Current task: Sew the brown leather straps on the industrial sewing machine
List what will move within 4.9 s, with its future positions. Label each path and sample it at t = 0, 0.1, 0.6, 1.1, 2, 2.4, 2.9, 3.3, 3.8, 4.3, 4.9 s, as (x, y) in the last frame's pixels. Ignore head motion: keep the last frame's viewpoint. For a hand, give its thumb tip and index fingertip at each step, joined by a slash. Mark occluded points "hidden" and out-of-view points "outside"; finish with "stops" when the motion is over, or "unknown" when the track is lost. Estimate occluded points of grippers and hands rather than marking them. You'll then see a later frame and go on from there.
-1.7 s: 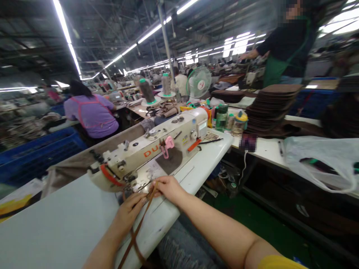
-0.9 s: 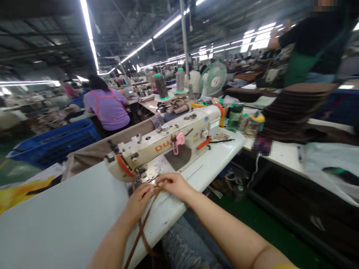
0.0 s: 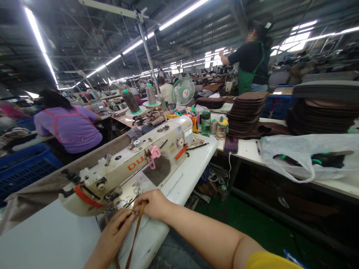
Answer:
brown leather strap: (138, 224) (138, 225) (139, 226) (140, 224) (136, 240) (138, 234) (139, 225) (142, 219) (139, 247) (140, 254) (139, 248)
left hand: (134, 215)/(136, 213) (134, 216)/(136, 213) (131, 217)/(135, 221) (130, 219)/(135, 213) (132, 217)/(136, 206) (132, 210)/(137, 210) (131, 208)/(132, 216) (135, 210)/(135, 211) (128, 225)/(129, 225) (126, 235)/(129, 228) (125, 230)/(130, 221)
right hand: (134, 210)/(131, 209) (135, 210)/(133, 208) (135, 211)/(131, 212) (136, 210)/(132, 212) (138, 206)/(137, 209) (138, 205)/(137, 206) (130, 210)/(130, 207) (125, 212)/(131, 210) (132, 225)/(128, 231) (133, 234)/(126, 239) (128, 232)/(122, 234)

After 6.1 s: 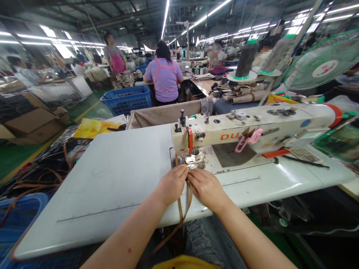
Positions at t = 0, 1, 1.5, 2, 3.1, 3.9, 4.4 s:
brown leather strap: (190, 198) (187, 195) (204, 225) (204, 229) (194, 212) (193, 210) (195, 213)
left hand: (183, 176)/(190, 170) (181, 186)/(185, 191) (205, 263)/outside outside unknown
right hand: (189, 182)/(185, 175) (189, 188)/(185, 184) (188, 189)/(185, 185) (189, 189)/(186, 181) (186, 195)/(191, 191) (186, 194)/(191, 190) (188, 193)/(190, 188)

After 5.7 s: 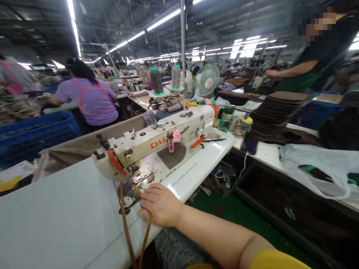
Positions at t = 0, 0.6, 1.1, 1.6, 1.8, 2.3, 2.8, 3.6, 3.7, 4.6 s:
right hand: (137, 215)/(142, 206) (137, 216)/(144, 207) (138, 213)/(141, 206) (138, 207)/(135, 204) stops

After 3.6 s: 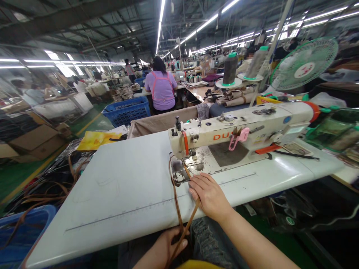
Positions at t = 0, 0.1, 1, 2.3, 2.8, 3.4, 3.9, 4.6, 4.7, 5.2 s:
left hand: (189, 239)/(188, 235) (187, 234)/(190, 238) (189, 241)/(189, 246) (190, 235)/(192, 243) (189, 238)/(190, 242) (183, 226)/(188, 226) (170, 182)/(174, 180) (173, 170)/(170, 165) (173, 170)/(171, 163) (167, 167)/(163, 158)

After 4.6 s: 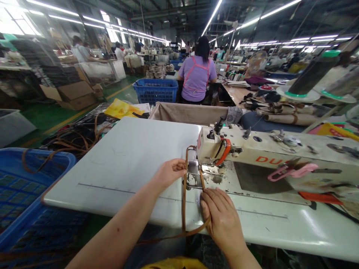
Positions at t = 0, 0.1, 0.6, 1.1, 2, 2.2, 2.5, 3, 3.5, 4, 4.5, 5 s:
brown leather strap: (203, 226) (202, 225) (200, 222) (196, 215) stops
pink thread snips: (280, 173) (280, 173) (280, 173) (280, 173) (275, 179) (253, 181) (225, 183) (213, 175) (210, 171) (209, 169) (227, 186) (236, 196)
left hand: (190, 173)/(188, 165) (189, 172)/(188, 163) (184, 167)/(181, 154) (179, 164)/(181, 159) (173, 159)/(176, 154) (173, 159)/(176, 154) (172, 159)/(176, 155) (172, 160)/(178, 158) (173, 161)/(178, 159) (173, 161)/(179, 160) (176, 162)/(180, 160) (199, 163)/(204, 158)
right hand: (204, 202)/(200, 195) (204, 201)/(200, 195) (205, 199)/(200, 192) (214, 202)/(205, 193) (272, 180)/(273, 177) unknown

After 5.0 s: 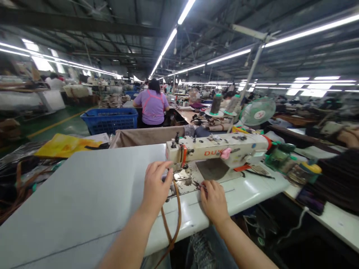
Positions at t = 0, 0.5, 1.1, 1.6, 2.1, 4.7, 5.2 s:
left hand: (168, 168)/(171, 163) (180, 158)/(178, 158) unknown

